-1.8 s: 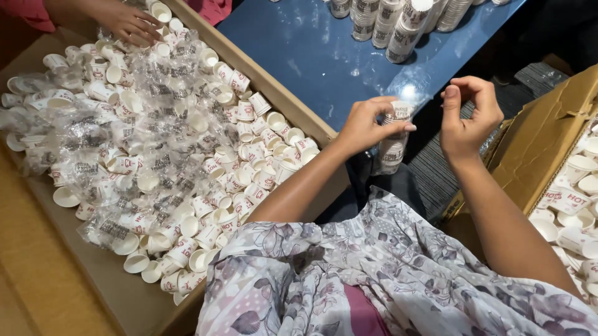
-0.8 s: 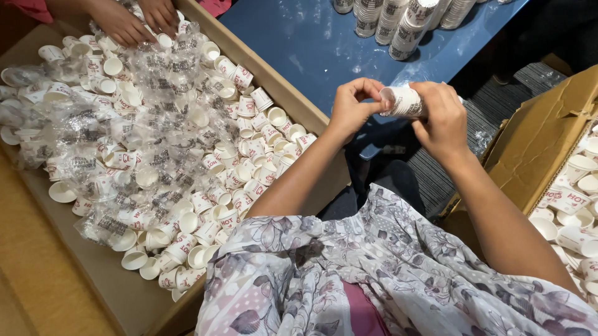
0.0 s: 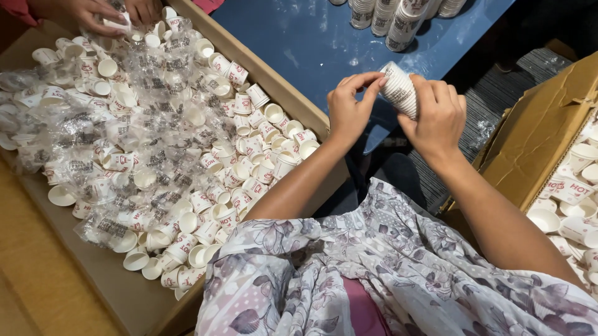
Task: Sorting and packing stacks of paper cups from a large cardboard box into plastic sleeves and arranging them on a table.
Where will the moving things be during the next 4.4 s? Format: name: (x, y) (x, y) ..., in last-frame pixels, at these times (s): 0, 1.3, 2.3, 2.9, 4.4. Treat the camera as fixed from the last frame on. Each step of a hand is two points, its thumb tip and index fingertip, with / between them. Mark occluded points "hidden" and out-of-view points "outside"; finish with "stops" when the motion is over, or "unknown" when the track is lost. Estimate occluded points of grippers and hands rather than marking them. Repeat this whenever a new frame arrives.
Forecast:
sleeved stack of paper cups: (400, 91) (444, 77) (454, 9) hidden hidden
left hand: (382, 80)/(380, 74) (384, 88)/(373, 74) (382, 80)/(391, 76) (188, 161)/(195, 160) (151, 173)/(146, 155)
right hand: (400, 113)/(413, 78) (397, 108)/(401, 94) (427, 48)/(484, 21) (238, 147)/(226, 140) (173, 181)/(159, 157)

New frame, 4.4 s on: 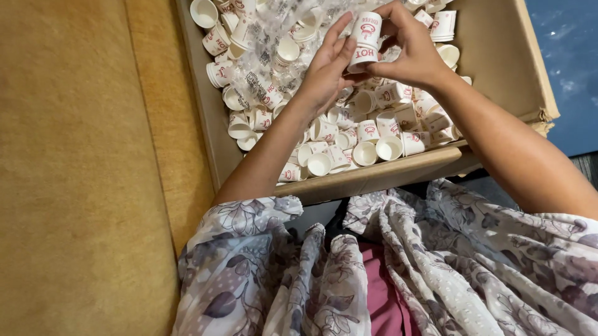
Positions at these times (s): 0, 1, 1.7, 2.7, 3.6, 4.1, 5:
stack of white paper cups: (364, 47) (331, 24) (358, 44) (383, 86) (357, 44) (353, 44) (366, 65)
left hand: (348, 39)/(346, 12) (323, 23)/(323, 13) (352, 40)/(354, 30) (393, 89)/(382, 62) (360, 46)/(356, 28) (356, 45)/(355, 30) (373, 69)/(378, 42)
right hand: (364, 65)/(374, 26) (379, 109)/(369, 80) (380, 56)/(380, 19) (388, 16)/(382, 6) (397, 112)/(379, 93) (398, 36)/(389, 26) (414, 32)/(394, 17)

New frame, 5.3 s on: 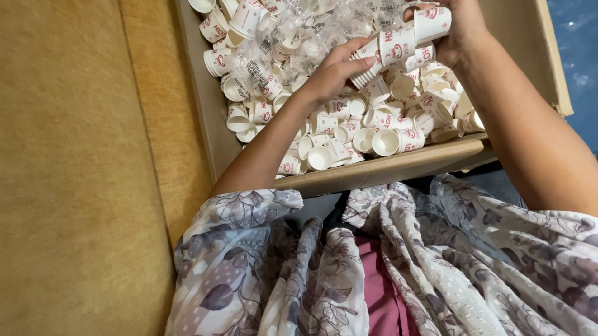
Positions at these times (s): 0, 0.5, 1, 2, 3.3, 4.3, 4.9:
stack of white paper cups: (370, 60) (371, 57) (375, 70) (369, 50) (362, 42) stops
left hand: (372, 61)/(377, 43) (373, 59)/(369, 52) (394, 74)/(376, 53) (368, 41)/(358, 35) (363, 30)/(366, 29) (359, 22)/(367, 25) (363, 28)/(370, 33)
right hand: outside/(417, 3) (415, 15)/(394, 17) (377, 37)/(363, 52) (402, 13)/(402, 14) (397, 77)/(387, 40) (364, 115)/(368, 103) (386, 140)/(359, 129)

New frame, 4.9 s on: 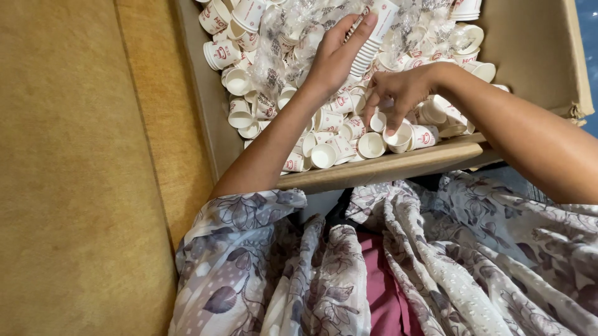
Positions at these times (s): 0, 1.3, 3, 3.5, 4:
stack of white paper cups: (370, 37) (379, 45) (362, 53) (341, 42) (318, 31)

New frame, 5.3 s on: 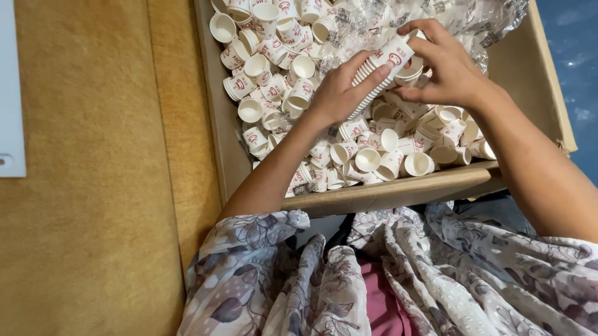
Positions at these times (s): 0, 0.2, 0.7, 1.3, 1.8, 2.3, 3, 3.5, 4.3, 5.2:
stack of white paper cups: (377, 77) (375, 79) (394, 99) (391, 81) (380, 61) (389, 65) (400, 59) (404, 62) (404, 53) (417, 54)
left hand: (384, 68)/(379, 63) (381, 69)/(374, 70) (394, 91)/(394, 84) (386, 71)/(387, 53) (370, 58)/(368, 30) (376, 61)/(376, 36) (379, 67)/(378, 37) (381, 70)/(382, 39) (380, 70)/(374, 26) (388, 82)/(378, 47)
right hand: (400, 93)/(401, 53) (409, 89)/(416, 30) (418, 54)/(430, 36) (448, 18)/(446, 11) (406, 119)/(417, 83) (427, 75)/(440, 31) (421, 80)/(442, 72) (447, 25)/outside (404, 109)/(402, 106) (408, 88)/(409, 29)

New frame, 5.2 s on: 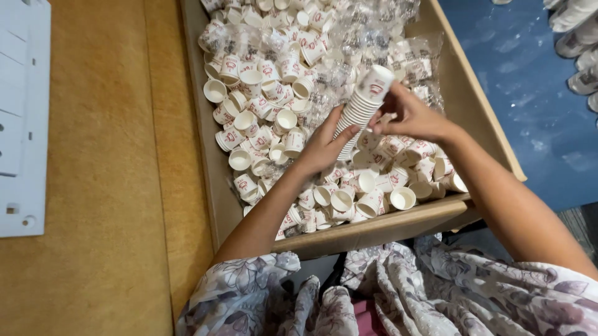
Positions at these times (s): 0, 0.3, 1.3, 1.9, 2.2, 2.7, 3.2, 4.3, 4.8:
stack of white paper cups: (361, 110) (364, 107) outside (595, 132) outside outside outside outside outside
clear printed plastic sleeve: hidden hidden hidden (421, 94) (467, 79) (523, 148) (557, 150) outside (596, 97)
left hand: (358, 126)/(348, 98) (364, 122)/(346, 90) (387, 130)/(394, 114) (402, 91)/(398, 83) (447, 72)/(441, 31) (560, 117)/(573, 67) (580, 129)/(596, 107) (567, 131)/(566, 117) (569, 132)/(562, 121)
right hand: (375, 130)/(370, 84) (361, 163)/(345, 117) (533, 148)/(567, 138) (519, 157)/(549, 143) outside outside outside (595, 139)/(591, 138) outside

